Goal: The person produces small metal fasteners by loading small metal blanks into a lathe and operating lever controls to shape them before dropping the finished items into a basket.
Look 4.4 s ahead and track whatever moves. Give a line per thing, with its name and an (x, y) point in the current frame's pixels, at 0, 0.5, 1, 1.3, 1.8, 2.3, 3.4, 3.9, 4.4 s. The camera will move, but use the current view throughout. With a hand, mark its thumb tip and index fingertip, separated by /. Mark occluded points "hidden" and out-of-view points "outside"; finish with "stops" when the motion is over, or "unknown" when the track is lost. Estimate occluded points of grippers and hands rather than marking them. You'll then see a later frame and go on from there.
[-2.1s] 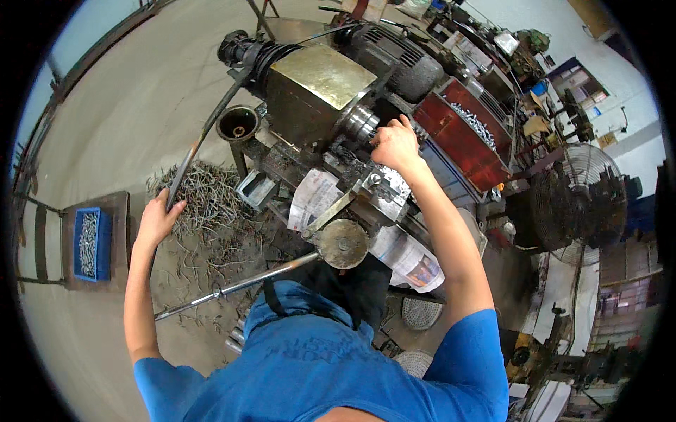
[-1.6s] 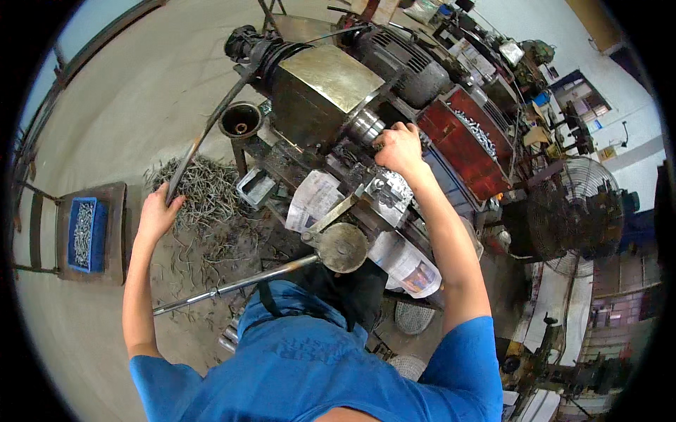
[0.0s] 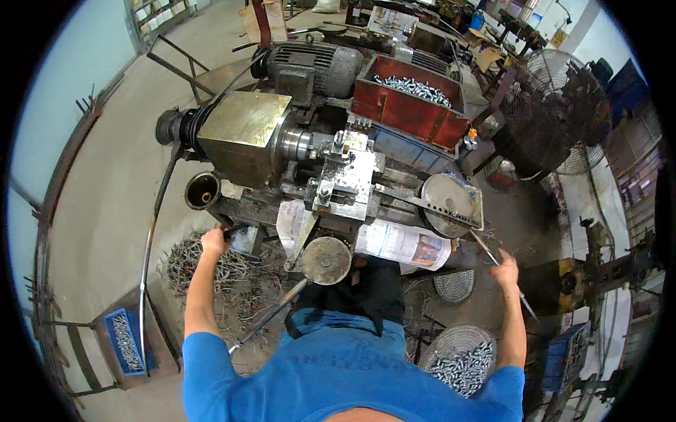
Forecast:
long bent steel clamping lever: (155, 211) (155, 211) (155, 211) (155, 211) (155, 211) (155, 211) (169, 222) (157, 221) (161, 208)
steel feed lever on linked disc: (506, 276) (465, 291) (450, 294) (479, 290) (506, 272) stops
left hand: (226, 240)/(223, 229) (198, 299)/(195, 296) (207, 277)/(205, 274) (209, 268)/(209, 268) (241, 239)/(229, 243) (231, 235)/(222, 231) (177, 248)/(172, 252) (162, 241)/(163, 240) (163, 231)/(166, 232)
right hand: (495, 269)/(501, 248) (461, 324)/(468, 322) (440, 330)/(447, 327) (480, 309)/(488, 305) (448, 303)/(458, 291) (417, 210)/(416, 191) (364, 162)/(357, 125) (481, 313)/(484, 305) (451, 365)/(455, 357)

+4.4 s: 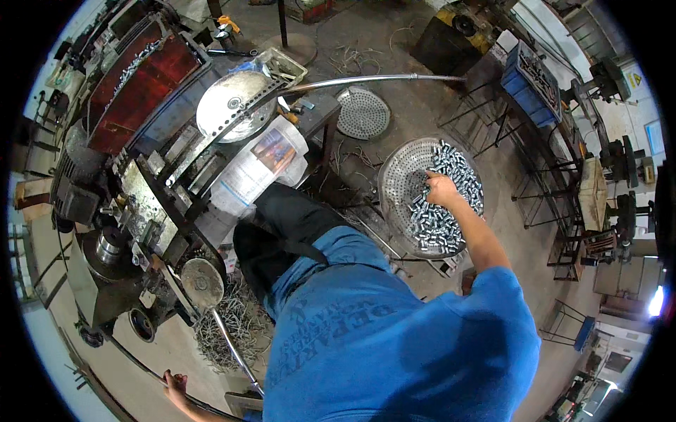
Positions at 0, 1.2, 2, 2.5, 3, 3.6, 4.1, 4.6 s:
long bent steel clamping lever: (145, 368) (161, 382) (161, 382) (161, 382) (169, 379) (151, 392) (150, 383) (150, 383)
steel feed lever on linked disc: (382, 77) (382, 77) (382, 77) (382, 77) (382, 77) (382, 77) (382, 77) (379, 100)
steel lathe tool carriage: (148, 209) (148, 209) (148, 209) (148, 209) (148, 209) (148, 209) (148, 209) (162, 202)
small metal fastener blank: (429, 176) hidden (156, 301) (123, 219) (125, 225) (117, 228) stops
left hand: (164, 372)/(167, 369) (176, 288)/(185, 293) (159, 299)/(169, 301) (170, 391)/(164, 392) (197, 383)/(193, 387) (164, 400)/(158, 399) (191, 317)/(190, 316) (221, 358)/(218, 358)
right hand: (431, 194)/(428, 182) (216, 309)/(204, 300) (185, 304)/(169, 306) (137, 216)/(131, 215) (133, 223)/(129, 224) (133, 224)/(120, 226) (288, 110)/(271, 99) (397, 113)/(397, 102)

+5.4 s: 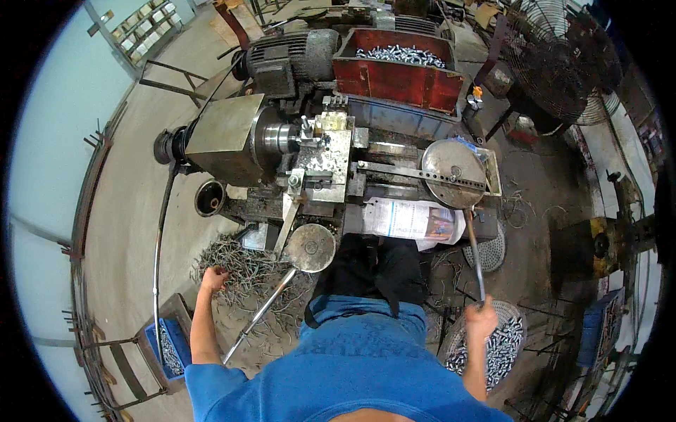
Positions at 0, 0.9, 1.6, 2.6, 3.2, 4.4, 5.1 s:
long bent steel clamping lever: (159, 233) (159, 233) (170, 244) (173, 236) (169, 225) (174, 246) (174, 246)
steel feed lever on linked disc: (477, 267) (530, 245) stops
small metal fastener blank: hidden hidden hidden hidden (471, 342) (349, 235) (294, 204)
left hand: (227, 274)/(226, 274) (257, 243)/(247, 239) (180, 263)/(167, 263) (182, 252)/(182, 250) (176, 240)/(181, 240) (354, 242)/(345, 241) (280, 219)/(286, 221)
right hand: (472, 307)/(486, 298) (473, 260)/(476, 244) (298, 151)/(299, 146) (464, 212)/(467, 190) (461, 355)/(464, 346) (364, 271)/(350, 246) (330, 228)/(304, 213)

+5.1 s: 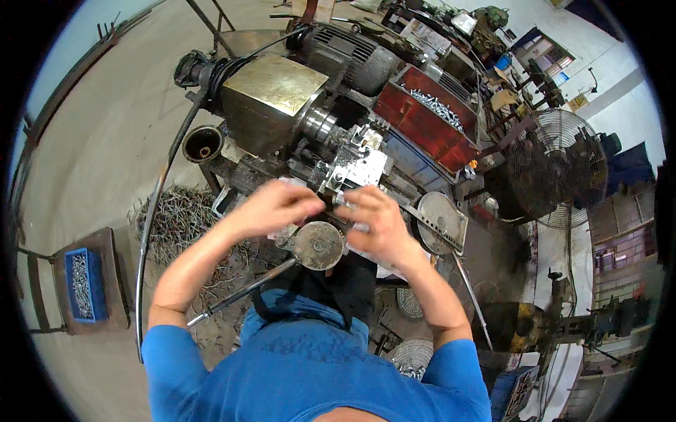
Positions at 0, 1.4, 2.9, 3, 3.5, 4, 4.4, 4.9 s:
long bent steel clamping lever: (161, 183) (134, 157) (140, 154) (140, 154) (140, 154) (140, 154) (140, 154) (142, 162)
steel feed lever on linked disc: (475, 302) hidden (427, 307) (427, 306) (472, 304) (478, 301) stops
small metal fastener blank: (338, 198) (337, 132) stops
left hand: (320, 207)/(314, 210) (135, 175)/(130, 163) (176, 234)/(177, 234) (181, 230)/(181, 230) (195, 211)/(193, 207) (222, 204)/(212, 212) (221, 211)/(211, 204) (143, 188)/(129, 185)
right hand: (355, 233)/(341, 210) (355, 152)/(345, 136) (402, 337)/(413, 334) (402, 336)/(414, 331) (466, 310)/(480, 302) (397, 324)/(406, 315) (430, 257)/(436, 242) (332, 153)/(334, 146)

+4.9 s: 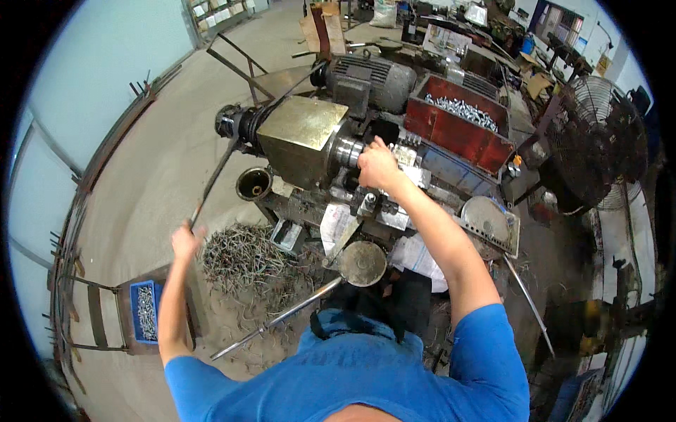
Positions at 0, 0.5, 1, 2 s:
long bent steel clamping lever: (200, 207) (221, 213) (215, 213) (202, 222)
left hand: (203, 228)/(190, 227) (227, 236)/(221, 239) (223, 235)/(220, 235) (209, 246)/(208, 246)
right hand: (367, 177)/(369, 171) (408, 148)/(407, 108) (458, 220)/(461, 195) (463, 190)/(461, 188)

